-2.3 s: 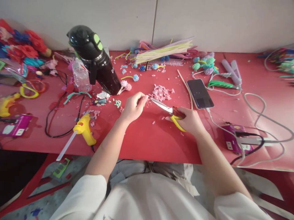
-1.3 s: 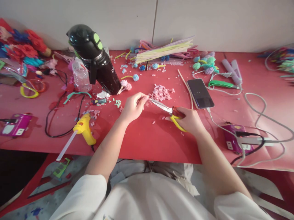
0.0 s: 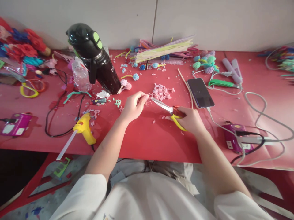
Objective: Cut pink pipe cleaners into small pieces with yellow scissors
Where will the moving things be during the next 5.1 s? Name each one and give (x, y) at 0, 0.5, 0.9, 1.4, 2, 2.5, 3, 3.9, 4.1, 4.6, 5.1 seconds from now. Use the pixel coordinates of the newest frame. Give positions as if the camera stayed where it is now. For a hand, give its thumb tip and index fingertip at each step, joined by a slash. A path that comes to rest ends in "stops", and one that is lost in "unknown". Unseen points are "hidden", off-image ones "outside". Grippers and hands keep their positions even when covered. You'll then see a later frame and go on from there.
short pink pipe cleaner: (150, 96) (150, 96) (149, 95) (150, 96) (149, 95) (148, 95) (149, 96) (147, 94) (147, 95) (148, 96) (144, 98)
left hand: (151, 95)/(146, 103) (151, 95)/(145, 103) (150, 94)/(144, 104) (150, 96)/(146, 102) (150, 95)/(145, 103) (149, 93)/(141, 105) (150, 93)/(143, 105) (149, 93)/(142, 105) (148, 93)/(141, 104) (150, 94)/(143, 105) (148, 100)/(141, 108)

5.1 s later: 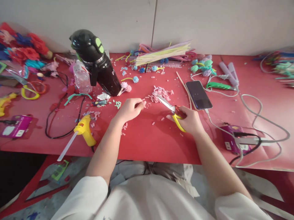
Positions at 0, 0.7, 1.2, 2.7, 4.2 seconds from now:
left hand: (148, 102)/(141, 110) (141, 100)/(141, 101) (146, 101)/(146, 100) (148, 98)/(144, 106) (149, 97)/(144, 106)

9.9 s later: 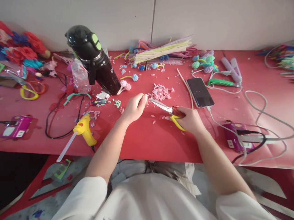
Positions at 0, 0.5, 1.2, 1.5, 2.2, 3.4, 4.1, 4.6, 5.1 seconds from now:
left hand: (150, 94)/(143, 105) (150, 95)/(143, 105) (149, 96)/(144, 105) (150, 95)/(145, 104) (150, 95)/(145, 103) (150, 96)/(146, 102) (150, 95)/(146, 102) (150, 96)/(146, 102) (155, 112)/(156, 115)

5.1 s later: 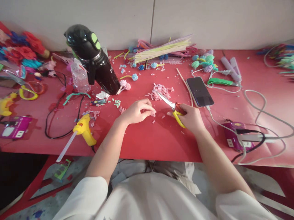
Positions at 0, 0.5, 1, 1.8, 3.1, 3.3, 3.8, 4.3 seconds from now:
scissors with yellow and red handles: (175, 108) (182, 104) (185, 104) hidden (203, 133) stops
black smartphone: (200, 92) (200, 92) (200, 92) (200, 92) (196, 78) (174, 87) (162, 97) (162, 97)
white charging cable: (222, 126) (222, 126) (222, 126) (222, 126) (221, 127) (209, 138) (187, 135) (181, 141)
left hand: (155, 112)/(156, 114) (149, 104)/(148, 104) (140, 100)/(140, 98) (116, 126)/(118, 126) (149, 112)/(149, 112) (162, 89)/(164, 87) (152, 82)/(166, 85) (160, 112)/(164, 80)

